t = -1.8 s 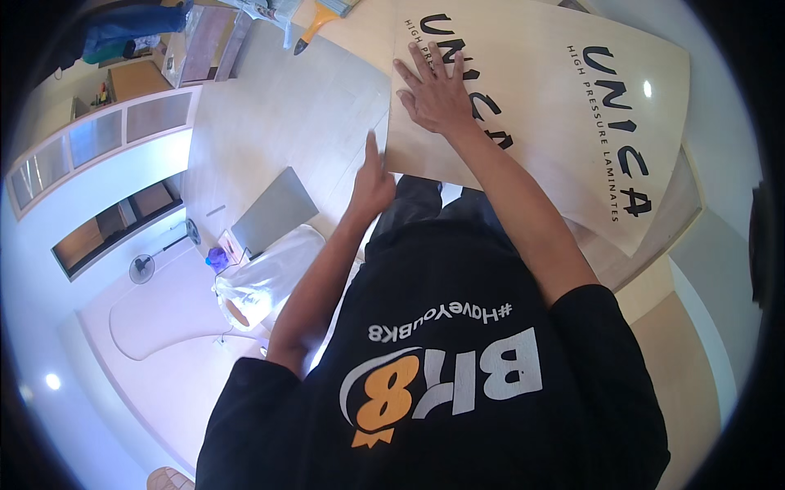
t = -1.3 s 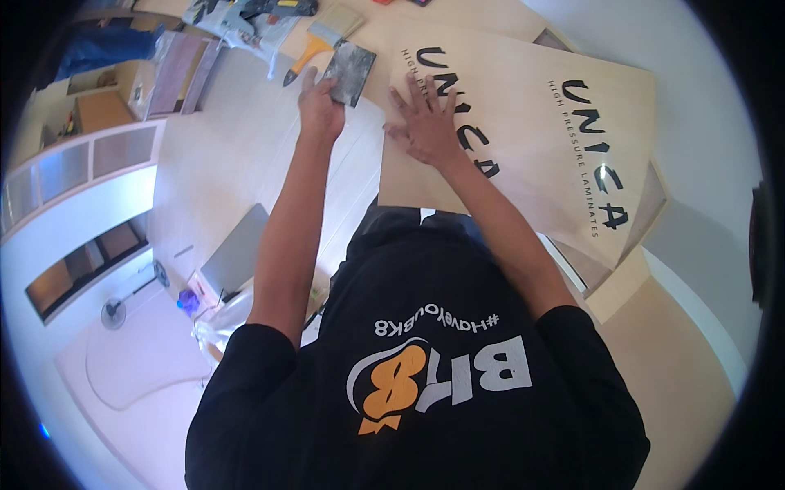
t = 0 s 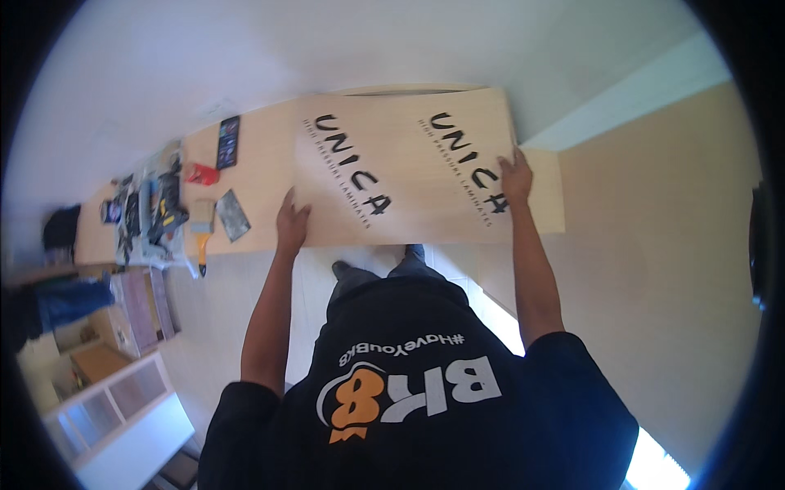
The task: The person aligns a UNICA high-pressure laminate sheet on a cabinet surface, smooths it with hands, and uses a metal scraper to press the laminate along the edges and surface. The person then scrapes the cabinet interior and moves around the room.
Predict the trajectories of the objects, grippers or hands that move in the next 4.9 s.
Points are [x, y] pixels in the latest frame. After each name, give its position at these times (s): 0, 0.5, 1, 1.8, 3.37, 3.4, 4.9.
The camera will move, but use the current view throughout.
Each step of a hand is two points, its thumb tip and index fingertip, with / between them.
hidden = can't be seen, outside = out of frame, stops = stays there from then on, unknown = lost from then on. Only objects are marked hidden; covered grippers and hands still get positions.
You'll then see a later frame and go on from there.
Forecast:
left hand: [309, 205]/[294, 185] [317, 198]/[295, 180] [314, 203]/[296, 184] [300, 195]/[291, 191] [319, 195]/[308, 181] [319, 195]/[307, 181] [325, 223]/[306, 200]
right hand: [500, 157]/[513, 148] [497, 152]/[510, 138] [491, 158]/[503, 144] [476, 156]/[491, 139] [474, 123]/[490, 110] [471, 124]/[489, 110] [471, 191]/[493, 175]

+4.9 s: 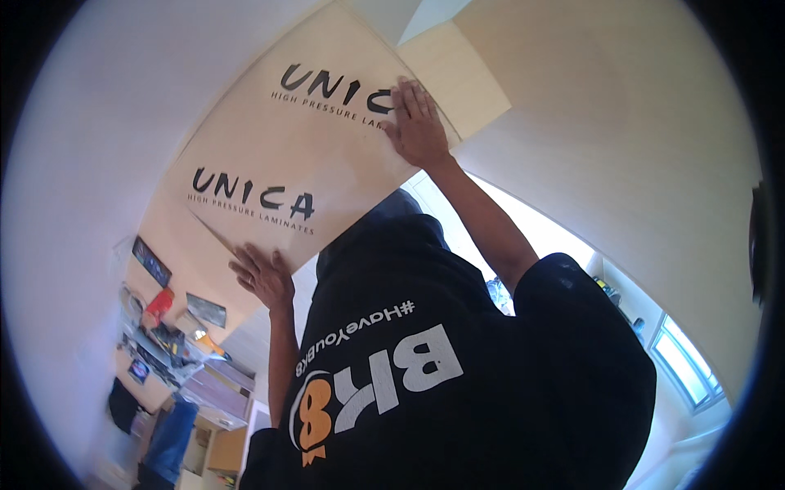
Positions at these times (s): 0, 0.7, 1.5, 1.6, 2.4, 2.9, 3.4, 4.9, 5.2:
UNICA wood-grain laminate sheet: [313, 141] [295, 149] [309, 135] [306, 139] [301, 142] [299, 147] [302, 145] [293, 144] [302, 143]
left hand: [277, 251]/[247, 245] [313, 274]/[278, 261] [229, 167]/[204, 174] [226, 170]/[201, 176] [234, 186]/[206, 189] [291, 277]/[269, 280] [279, 269]/[285, 272] [279, 270]/[279, 267] [278, 277]/[278, 275]
right hand: [387, 120]/[401, 87] [406, 127]/[415, 92] [373, 85]/[374, 54] [362, 71]/[368, 41] [326, 53]/[342, 18] [392, 117]/[391, 88] [431, 134]/[430, 103] [430, 131]/[427, 98] [426, 135]/[424, 102]

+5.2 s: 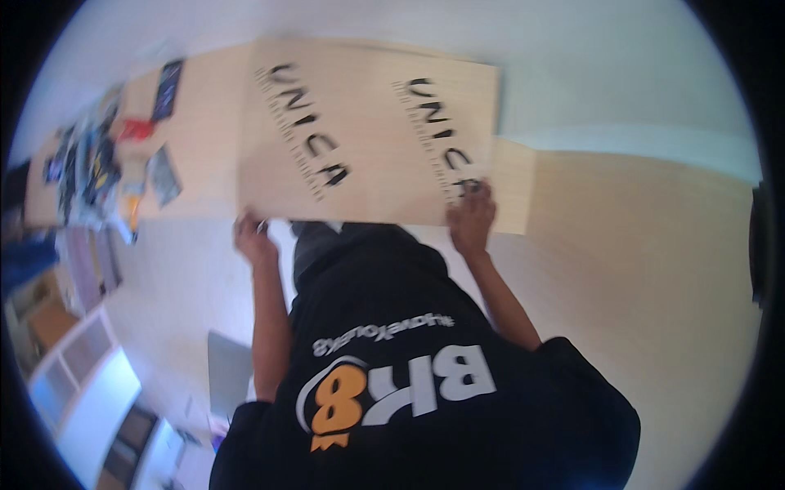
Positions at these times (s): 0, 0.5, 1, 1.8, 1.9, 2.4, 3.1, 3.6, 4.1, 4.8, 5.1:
UNICA wood-grain laminate sheet: [372, 132] [366, 126] [371, 122] [364, 128] [365, 126] [368, 130] [358, 125] [359, 126] [361, 128] [376, 136] [363, 135]
left hand: [246, 210]/[246, 209] [244, 206]/[245, 213] [254, 209]/[257, 221] [243, 206]/[237, 215] [240, 206]/[236, 214] [256, 209]/[244, 218] [265, 208]/[256, 217] [255, 203]/[254, 216] [254, 198]/[254, 208] [250, 213]/[249, 217] [244, 208]/[241, 213]
right hand: [452, 207]/[470, 184] [445, 96]/[472, 85] [445, 92]/[474, 81] [436, 144]/[458, 125] [437, 143]/[457, 123] [425, 122]/[443, 102] [272, 90]/[277, 59] [266, 100]/[268, 66] [263, 112]/[265, 80] [264, 183]/[258, 152] [387, 155]/[402, 128]

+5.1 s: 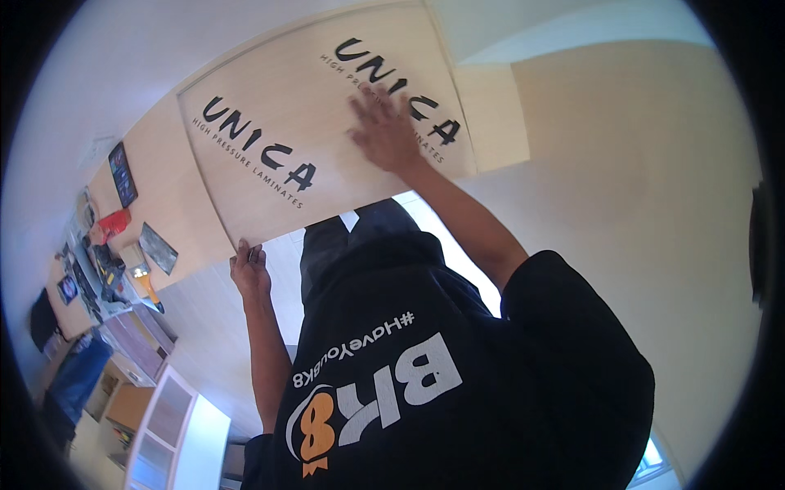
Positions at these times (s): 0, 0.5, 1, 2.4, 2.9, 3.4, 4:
UNICA wood-grain laminate sheet: [319, 122] [324, 116] [317, 114] [310, 116] [310, 116] [306, 118] [297, 134]
left hand: [242, 241]/[242, 246] [236, 239]/[238, 242] [247, 234]/[254, 236] [243, 234]/[247, 234] [241, 233]/[242, 231] [230, 214]/[229, 198] [233, 236]/[237, 227]
right hand: [351, 133]/[353, 99] [401, 133]/[421, 101] [421, 153]/[440, 121] [429, 153]/[442, 122] [431, 163]/[443, 130] [431, 176]/[438, 139] [435, 180]/[421, 137]

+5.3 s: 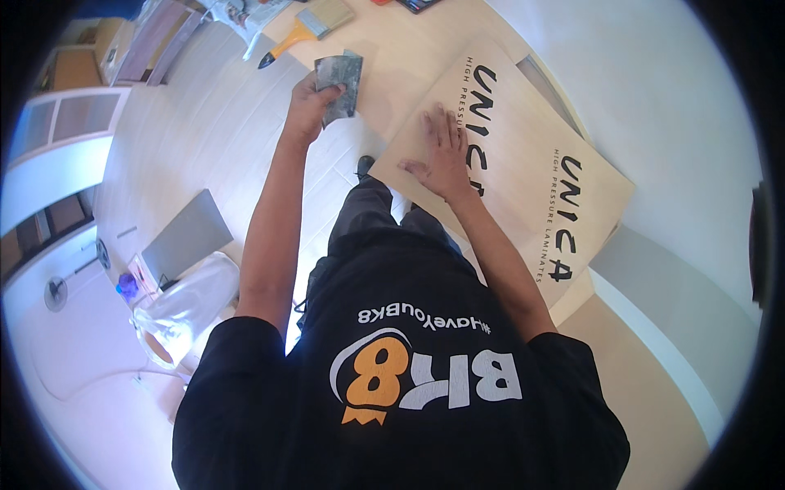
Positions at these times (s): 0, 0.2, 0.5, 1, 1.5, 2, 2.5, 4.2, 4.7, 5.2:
flat grey scraper / sanding pad: [339, 85] [345, 125] [334, 221] [353, 251] [338, 188] [383, 149] [384, 138] [373, 149] [368, 154] [363, 193]
left hand: [345, 89]/[341, 74] [340, 125]/[331, 103] [326, 210]/[322, 193] [346, 240]/[350, 222] [343, 188]/[339, 179] [385, 157]/[373, 140] [385, 153]/[374, 136] [374, 169]/[366, 151] [372, 163]/[369, 152] [363, 207]/[355, 179]
right hand: [400, 164]/[427, 112] [394, 190]/[411, 130] [465, 83]/[491, 28] [468, 82]/[445, 41] [410, 79]/[410, 48] [402, 92]/[414, 61] [402, 94]/[411, 64] [391, 118]/[404, 88] stops

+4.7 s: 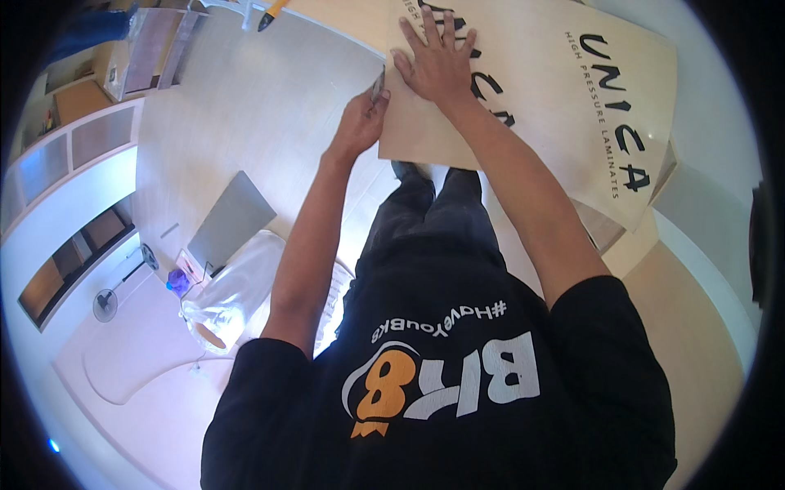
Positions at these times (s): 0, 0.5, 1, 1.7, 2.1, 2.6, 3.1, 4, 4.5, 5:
flat grey scraper / sanding pad: [377, 92] [379, 134] [375, 107] [376, 73] [374, 97] [373, 72] [364, 89] [371, 98] [380, 121] [381, 120]
left hand: [387, 103]/[384, 94] [386, 152]/[373, 125] [385, 120]/[379, 116] [385, 84]/[370, 68] [382, 99]/[369, 82] [380, 83]/[368, 68] [367, 80]/[367, 90] [374, 80]/[380, 79] [375, 93]/[393, 91] [378, 89]/[394, 86]

